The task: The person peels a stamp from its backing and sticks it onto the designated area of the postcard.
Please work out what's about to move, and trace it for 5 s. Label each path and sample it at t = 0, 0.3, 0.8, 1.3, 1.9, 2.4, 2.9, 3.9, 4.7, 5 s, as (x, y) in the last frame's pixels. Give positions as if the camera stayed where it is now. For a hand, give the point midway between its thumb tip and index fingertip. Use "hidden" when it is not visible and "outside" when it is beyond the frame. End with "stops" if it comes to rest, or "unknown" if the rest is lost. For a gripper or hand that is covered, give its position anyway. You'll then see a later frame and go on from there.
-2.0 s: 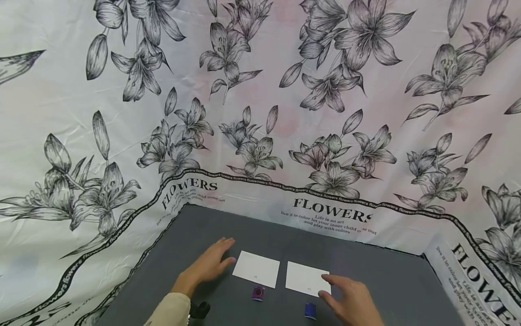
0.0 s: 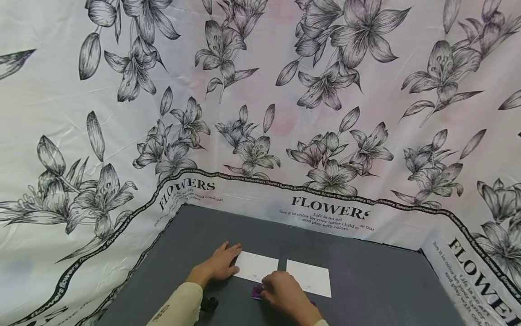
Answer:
purple stamp: (256, 292) (256, 292) (257, 293) (257, 294) (258, 286) (257, 284) (256, 283) stops
right hand: (266, 287) (264, 288) (264, 290) (266, 286) (267, 281) (266, 279) stops

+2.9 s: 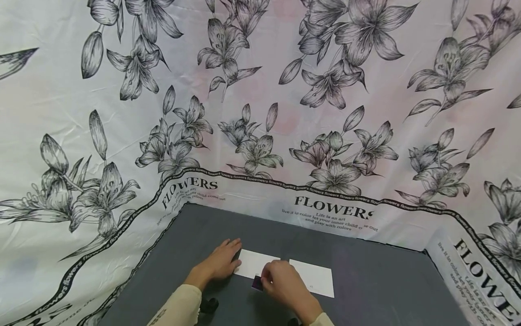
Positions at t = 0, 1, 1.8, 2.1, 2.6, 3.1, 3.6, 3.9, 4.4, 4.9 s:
left hand: (246, 252) (261, 265) (260, 275) (261, 275) (261, 270) (262, 274) (262, 274) stops

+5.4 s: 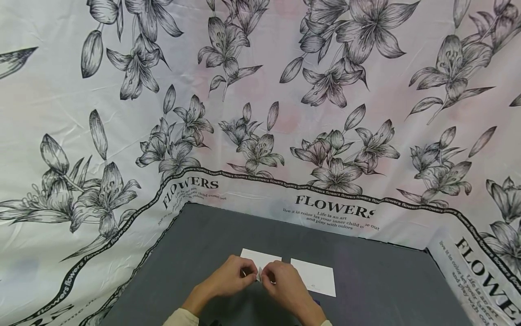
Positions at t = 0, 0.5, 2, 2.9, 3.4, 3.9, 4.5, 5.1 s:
white stamp backing paper: hidden (262, 275) (266, 280) (259, 301) (258, 305) stops
right hand: (267, 276) (269, 275) (275, 279) (269, 302) (268, 305) (268, 290) (264, 278) (263, 278)

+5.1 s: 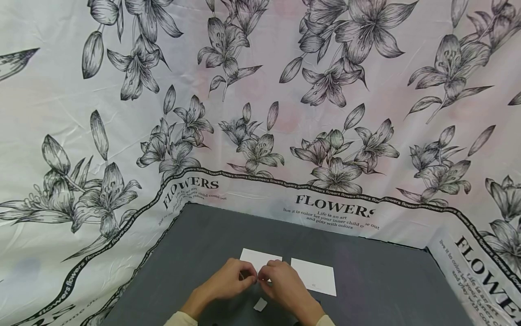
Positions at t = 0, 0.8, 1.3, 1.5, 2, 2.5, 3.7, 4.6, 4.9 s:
purple stamp: (258, 277) (260, 274) (266, 265) (270, 259) (275, 254) (276, 256) (276, 262) stops
left hand: (261, 278) (262, 270) (268, 261) (271, 255) (275, 250) (276, 253) (275, 259) stops
right hand: (264, 278) (269, 272) (274, 264) (278, 258) (283, 252) (284, 256) (285, 261) stops

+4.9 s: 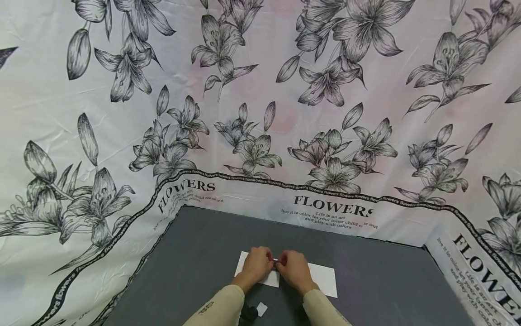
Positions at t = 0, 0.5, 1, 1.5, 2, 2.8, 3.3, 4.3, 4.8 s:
left hand: (275, 260) (275, 261) (276, 262) (276, 262) (275, 263) (274, 263) (272, 260) (283, 248) (293, 260)
right hand: (283, 263) (282, 264) (283, 264) (283, 264) (283, 265) (284, 266) (285, 263) (298, 250) (311, 256)

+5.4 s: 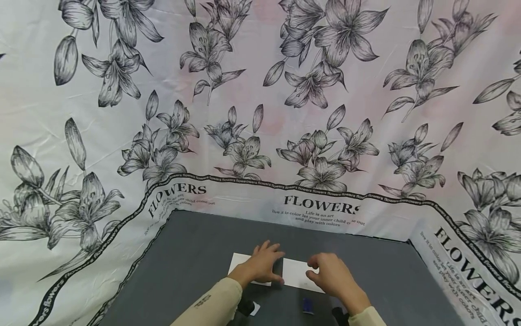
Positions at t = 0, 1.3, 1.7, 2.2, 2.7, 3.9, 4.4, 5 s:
blue stamp: (308, 306) (308, 306) (306, 307) (306, 307) (306, 305) (302, 297) (301, 291) (302, 288)
left hand: (288, 266) (290, 269) (290, 269) (290, 269) (290, 269) (290, 264) (300, 267) (305, 283)
right hand: (311, 269) (311, 303) (313, 305) (315, 302) (316, 298) (311, 290) (311, 286) (311, 284)

